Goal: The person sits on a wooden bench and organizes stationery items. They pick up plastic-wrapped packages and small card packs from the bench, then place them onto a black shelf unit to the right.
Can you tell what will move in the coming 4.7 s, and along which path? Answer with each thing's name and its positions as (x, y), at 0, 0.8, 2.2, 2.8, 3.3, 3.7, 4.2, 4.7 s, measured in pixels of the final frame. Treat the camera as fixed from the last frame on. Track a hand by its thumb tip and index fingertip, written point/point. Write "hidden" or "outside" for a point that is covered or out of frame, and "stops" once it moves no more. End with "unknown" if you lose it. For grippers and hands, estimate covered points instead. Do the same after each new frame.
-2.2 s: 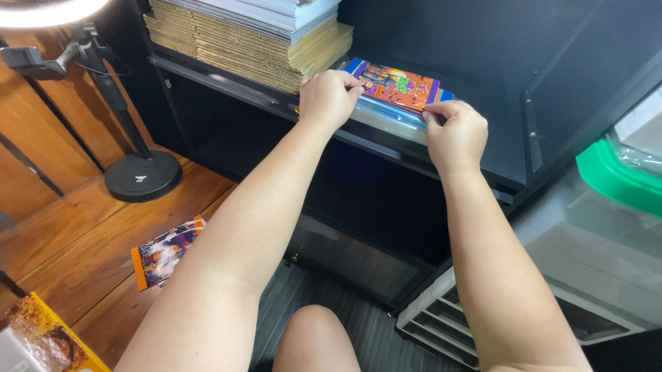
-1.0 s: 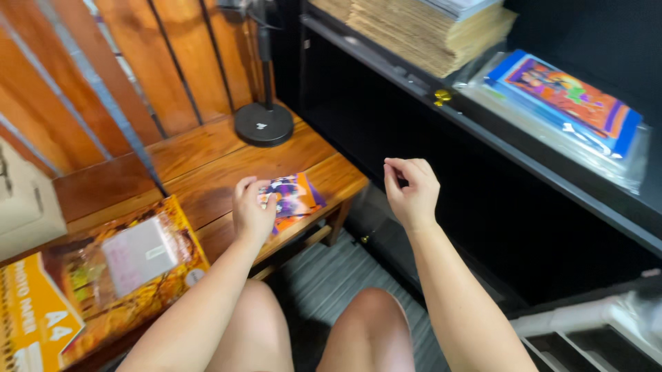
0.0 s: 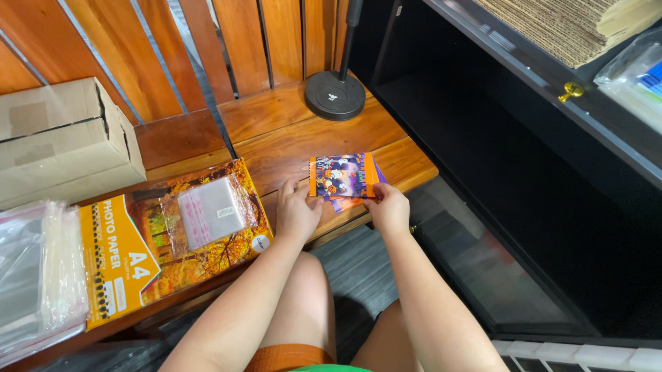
purple ghost card pack with orange ends: (342, 176) (344, 175) (346, 176) (345, 173) (347, 172) (377, 161) (530, 125) outside
left hand: (321, 202)/(308, 185) (322, 201)/(311, 185) (322, 201)/(317, 189) (320, 195)/(319, 189) (322, 194)/(320, 188) (345, 187)/(343, 179) (447, 148)/(450, 143) outside
right hand: (366, 203)/(375, 187) (368, 204)/(377, 184) (371, 200)/(375, 188) (372, 195)/(375, 188) (375, 191)/(378, 183) (407, 181)/(408, 175) (550, 165)/(558, 162) outside

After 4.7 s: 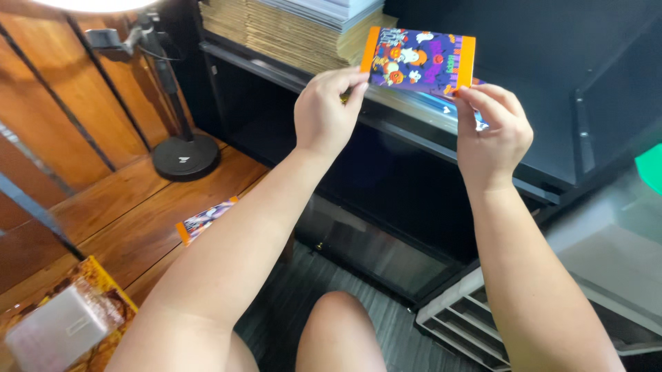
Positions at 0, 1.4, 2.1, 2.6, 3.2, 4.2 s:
purple ghost card pack with orange ends: (418, 62) (447, 85) (407, 83) stops
purple ghost card pack with orange ends: (205, 219) (205, 219) (221, 228) stops
left hand: (364, 85)/(367, 76) (413, 98)/(405, 71) (192, 250)/(182, 240) (190, 263)/(176, 254) (190, 262)/(178, 253) (189, 259)/(171, 251)
right hand: (453, 100)/(465, 91) (481, 107)/(492, 94) (305, 173)/(302, 168) (243, 236)/(239, 225) (241, 240)/(243, 224) (235, 239)/(236, 230)

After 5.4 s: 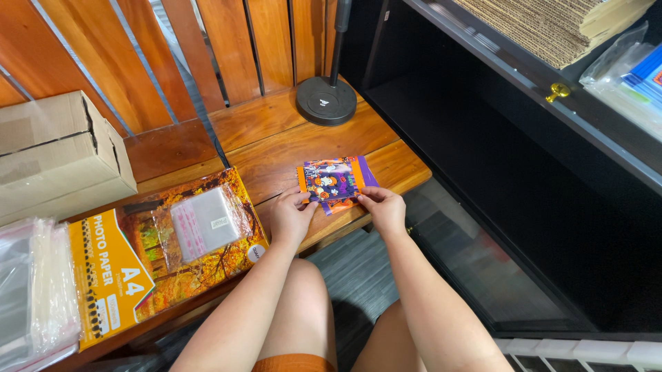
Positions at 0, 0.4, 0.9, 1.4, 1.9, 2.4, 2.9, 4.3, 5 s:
purple ghost card pack with orange ends: (331, 180) (332, 180) (339, 177) (443, 122) outside outside outside outside outside
orange Happy Halloween card pack: hidden hidden (389, 193) (389, 193) (389, 193) (389, 193) (389, 193) (389, 193) (344, 182)
left hand: (314, 204)/(307, 191) (316, 204)/(309, 192) (320, 202)/(316, 190) (409, 150)/(408, 141) (639, 81)/(650, 64) outside outside (406, 167)/(406, 160) (308, 205)/(301, 194)
right hand: (359, 198)/(363, 189) (360, 198)/(363, 191) (367, 197)/(371, 188) (484, 157)/(491, 148) outside outside outside (527, 162)/(531, 158) (369, 202)/(373, 188)

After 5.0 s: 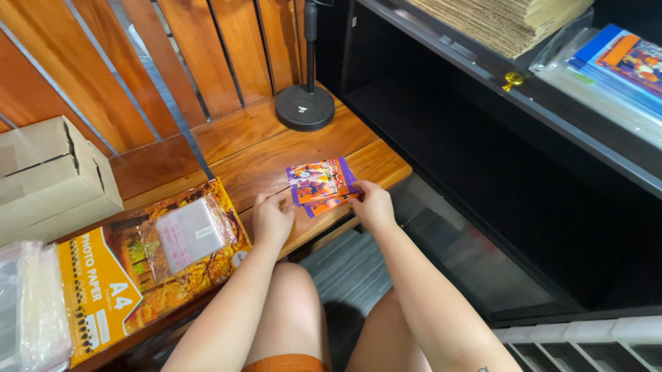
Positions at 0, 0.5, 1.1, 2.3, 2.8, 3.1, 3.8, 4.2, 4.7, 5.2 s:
orange Happy Halloween card pack: (321, 181) (318, 180) (320, 181) (318, 182) (317, 183) (318, 184) (337, 156) (448, 83) outside outside
left hand: (291, 207)/(284, 197) (299, 207)/(288, 193) (301, 209)/(291, 195) (292, 199)/(287, 194) (303, 205)/(290, 190) (304, 205)/(291, 188) (318, 185)/(309, 166) (414, 120)/(409, 96) (632, 47)/(635, 34) outside
right hand: (349, 200)/(352, 185) (342, 205)/(350, 186) (343, 207)/(352, 180) (351, 197)/(347, 189) (341, 201)/(345, 189) (342, 201)/(346, 189) (369, 175)/(372, 167) (504, 119)/(511, 109) outside outside

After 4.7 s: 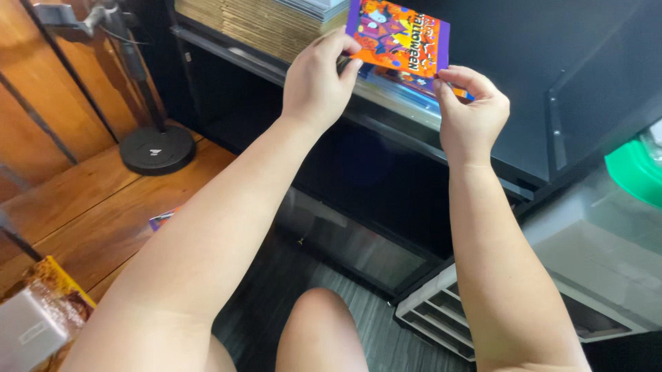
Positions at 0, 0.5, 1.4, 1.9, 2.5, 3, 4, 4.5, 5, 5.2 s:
orange Happy Halloween card pack: (398, 37) (430, 55) (423, 78) (410, 73) stops
left hand: (357, 64)/(353, 55) (400, 60)/(406, 56) (405, 81)/(403, 70) (289, 132)/(288, 124) (158, 259)/(147, 254) (160, 262)/(146, 252) (147, 252)/(143, 250) (162, 258)/(149, 246) (155, 255)/(148, 246) (155, 256)/(148, 247)
right hand: (438, 78)/(441, 76) (468, 87)/(470, 86) (459, 103)/(460, 97) (359, 157)/(356, 154) (233, 228)/(233, 217) (212, 241)/(218, 213) (218, 222)/(216, 217) (214, 232)/(214, 221) (208, 239)/(211, 227) (209, 240)/(211, 228)

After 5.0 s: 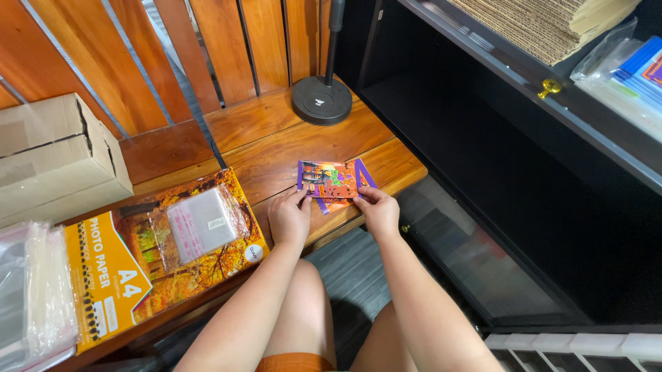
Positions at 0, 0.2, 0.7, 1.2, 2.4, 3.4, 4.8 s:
orange haunted house card pack: (329, 180) (329, 180) (328, 180) (332, 176) outside outside outside
orange Halloween card pack with purple ends: (337, 204) (337, 204) (337, 204) (337, 204) (337, 204) (337, 204) (357, 189)
left hand: (311, 199)/(308, 188) (310, 200)/(307, 190) (309, 201)/(307, 191) (310, 196)/(306, 185) outside outside (340, 204)/(334, 192)
right hand: (354, 200)/(359, 189) (354, 201)/(359, 191) (353, 200)/(356, 191) (359, 194)/(362, 185) outside outside (438, 182)/(442, 168)

